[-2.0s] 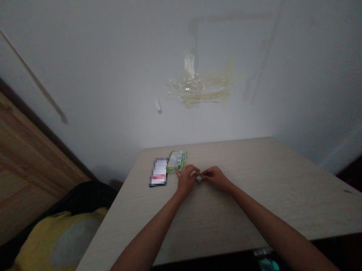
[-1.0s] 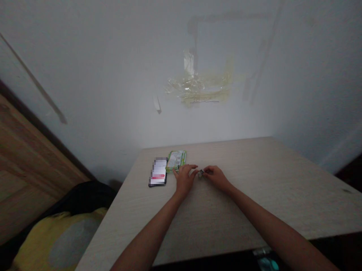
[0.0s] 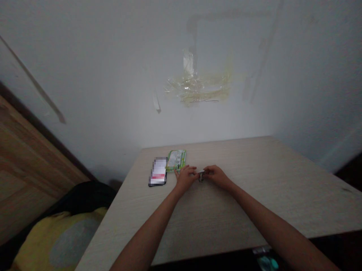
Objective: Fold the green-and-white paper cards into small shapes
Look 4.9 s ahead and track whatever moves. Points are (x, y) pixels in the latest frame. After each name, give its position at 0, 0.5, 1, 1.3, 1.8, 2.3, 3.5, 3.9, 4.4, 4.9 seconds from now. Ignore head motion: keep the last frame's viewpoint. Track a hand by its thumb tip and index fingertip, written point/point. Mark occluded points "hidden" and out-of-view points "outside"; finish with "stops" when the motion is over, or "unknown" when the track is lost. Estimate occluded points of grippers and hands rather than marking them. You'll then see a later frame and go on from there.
left hand: (198, 175)/(199, 177) (198, 174)/(198, 175) (202, 176)/(199, 169) (199, 173)/(199, 172) (197, 174)/(199, 173) (197, 175)/(197, 175) (198, 179)/(199, 176) stops
right hand: (203, 175)/(202, 173) (203, 175)/(203, 174) (206, 172)/(204, 164) (204, 173)/(201, 168) (206, 175)/(201, 167) (206, 177)/(206, 174) (207, 175)/(207, 174) (206, 177)/(204, 176) (205, 176)/(204, 176) (206, 172)/(206, 173)

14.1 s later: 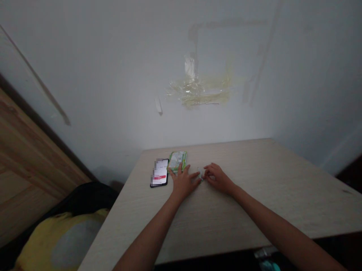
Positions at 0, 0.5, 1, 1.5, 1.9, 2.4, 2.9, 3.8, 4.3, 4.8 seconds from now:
right hand: (207, 178)/(205, 177) (208, 180)/(205, 180) (209, 173)/(206, 171) (208, 175)/(205, 174) (206, 173)/(205, 172) (204, 170)/(202, 170) (208, 170)/(205, 169) (207, 178)/(203, 178) (207, 180)/(203, 180) (207, 182)/(202, 182)

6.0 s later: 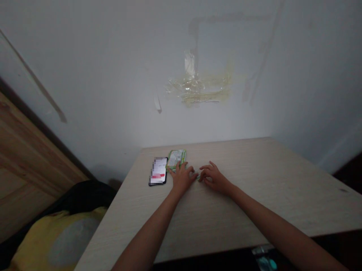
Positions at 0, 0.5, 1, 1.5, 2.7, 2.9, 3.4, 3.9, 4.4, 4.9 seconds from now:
right hand: (205, 180)/(201, 181) (204, 181)/(199, 183) (206, 175)/(203, 173) (205, 176)/(202, 175) (205, 170)/(202, 170) (206, 173)/(203, 172) (205, 170)/(202, 169) (204, 167)/(202, 167) (206, 171)/(204, 168) (204, 175)/(202, 173)

